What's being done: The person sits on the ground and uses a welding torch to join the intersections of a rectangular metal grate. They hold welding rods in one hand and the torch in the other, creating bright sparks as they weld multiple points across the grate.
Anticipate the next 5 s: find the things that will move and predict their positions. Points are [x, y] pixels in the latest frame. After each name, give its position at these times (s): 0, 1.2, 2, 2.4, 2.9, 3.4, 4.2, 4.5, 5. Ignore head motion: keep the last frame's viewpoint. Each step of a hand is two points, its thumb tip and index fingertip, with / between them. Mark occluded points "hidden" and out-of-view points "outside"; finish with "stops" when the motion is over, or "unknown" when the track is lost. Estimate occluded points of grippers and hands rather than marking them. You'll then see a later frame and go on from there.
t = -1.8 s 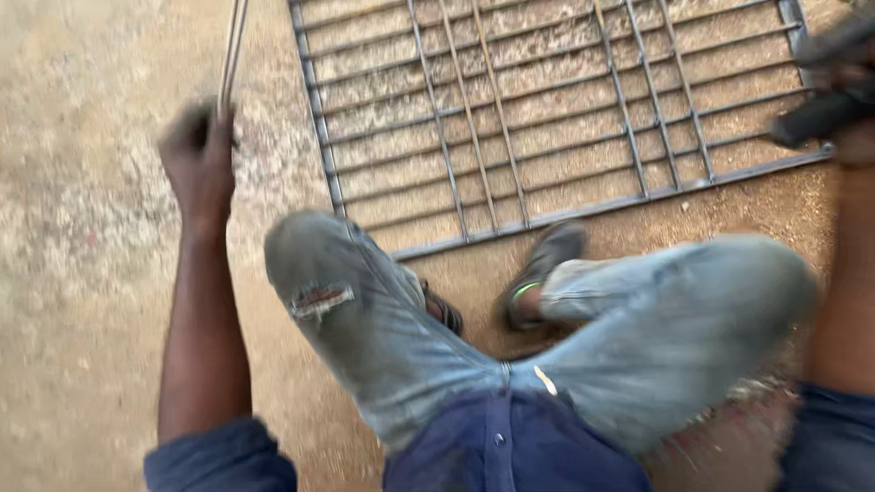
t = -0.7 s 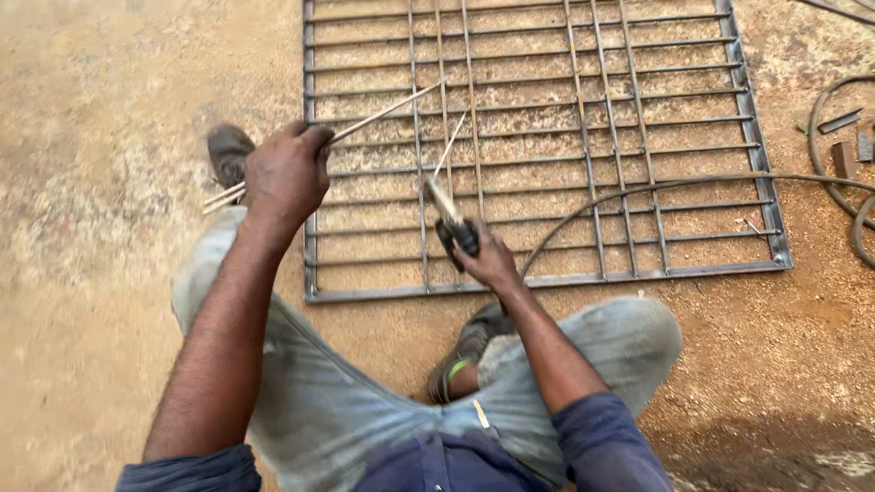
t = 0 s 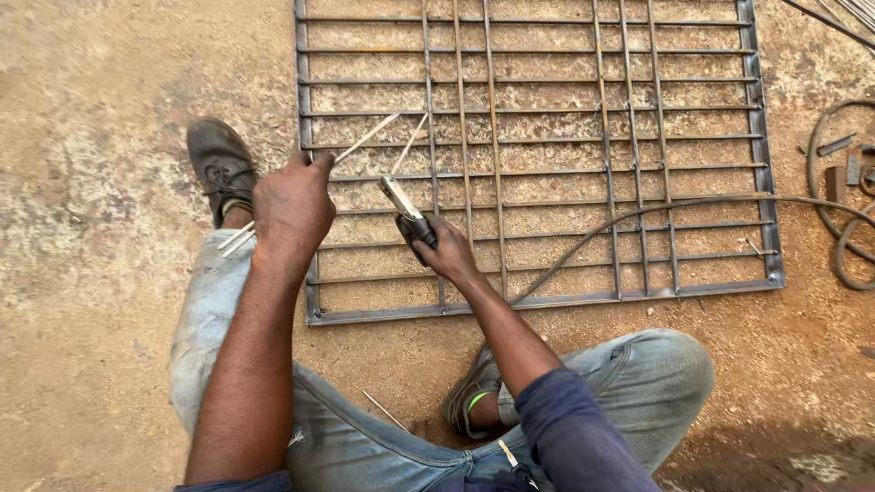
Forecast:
bunch of thin welding rods: [336, 160] [360, 159] stops
black-handled welding torch (electrode holder): [412, 217] [407, 205] [407, 205] [407, 206] [408, 206] [414, 202] [431, 199] stops
left hand: [310, 188]/[328, 164] [337, 180]/[349, 163] [342, 180]/[351, 164] [342, 178]/[350, 165] [341, 177]/[351, 165] [334, 183]/[352, 156] stops
right hand: [414, 243]/[423, 213] [406, 231]/[420, 200] [408, 230]/[419, 199] [407, 230]/[421, 197] [408, 230]/[423, 198] [414, 227]/[429, 193] [431, 224]/[444, 193] stops

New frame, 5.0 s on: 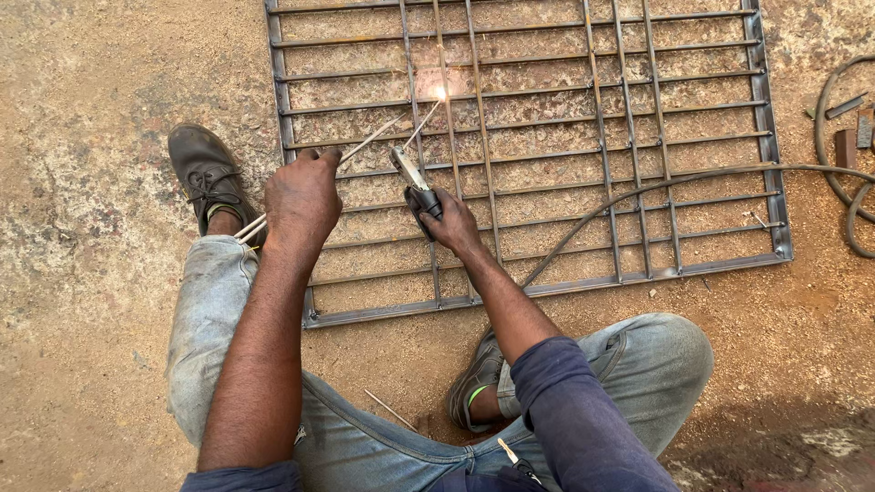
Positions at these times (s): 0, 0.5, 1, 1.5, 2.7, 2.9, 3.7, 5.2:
black-handled welding torch (electrode holder): [420, 189] [420, 191] [419, 188] [419, 189] [442, 176] [441, 177] [442, 177] [414, 232]
right hand: [420, 216]/[435, 183] [419, 216]/[434, 184] [419, 216]/[432, 188] [421, 215]/[434, 183] [440, 202]/[455, 176] [439, 202]/[455, 175] [439, 203]/[456, 178] [420, 262]/[432, 231]

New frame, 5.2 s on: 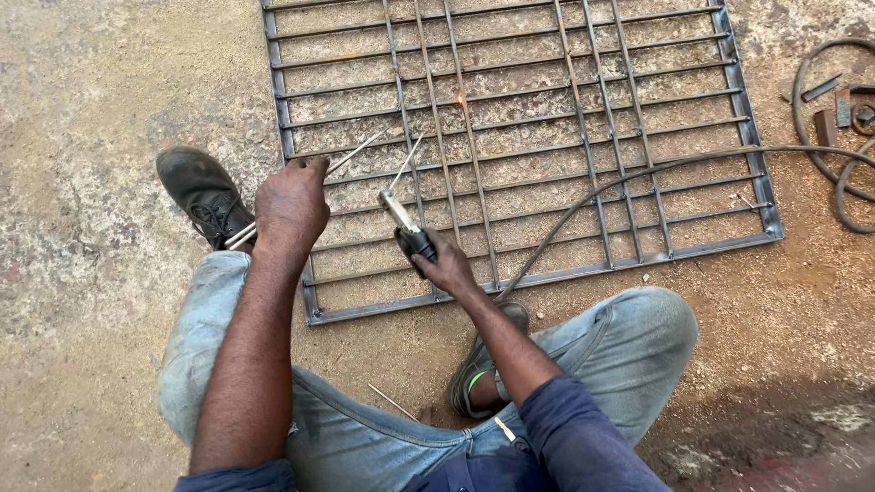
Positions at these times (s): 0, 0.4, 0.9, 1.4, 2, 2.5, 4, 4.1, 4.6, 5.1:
bunch of thin welding rods: [330, 171] [315, 192] [322, 192] [324, 193] [324, 194] [324, 195] [326, 195] [325, 196] [325, 200] [341, 203]
black-handled welding torch (electrode holder): [409, 230] [400, 258] [399, 258] [401, 258] [401, 258] [402, 258] [429, 243] stops
left hand: [307, 193]/[322, 163] [293, 212]/[305, 190] [298, 213]/[311, 192] [302, 212]/[314, 189] [304, 214]/[313, 192] [303, 215]/[313, 192] [303, 214]/[316, 191] [302, 215]/[317, 191] [303, 216]/[315, 193] [324, 216]/[320, 216]
right hand: [416, 257]/[426, 228] [404, 284]/[414, 252] [402, 283]/[413, 251] [403, 282]/[414, 250] [406, 283]/[415, 252] [405, 283]/[415, 251] [433, 271]/[445, 240] stops

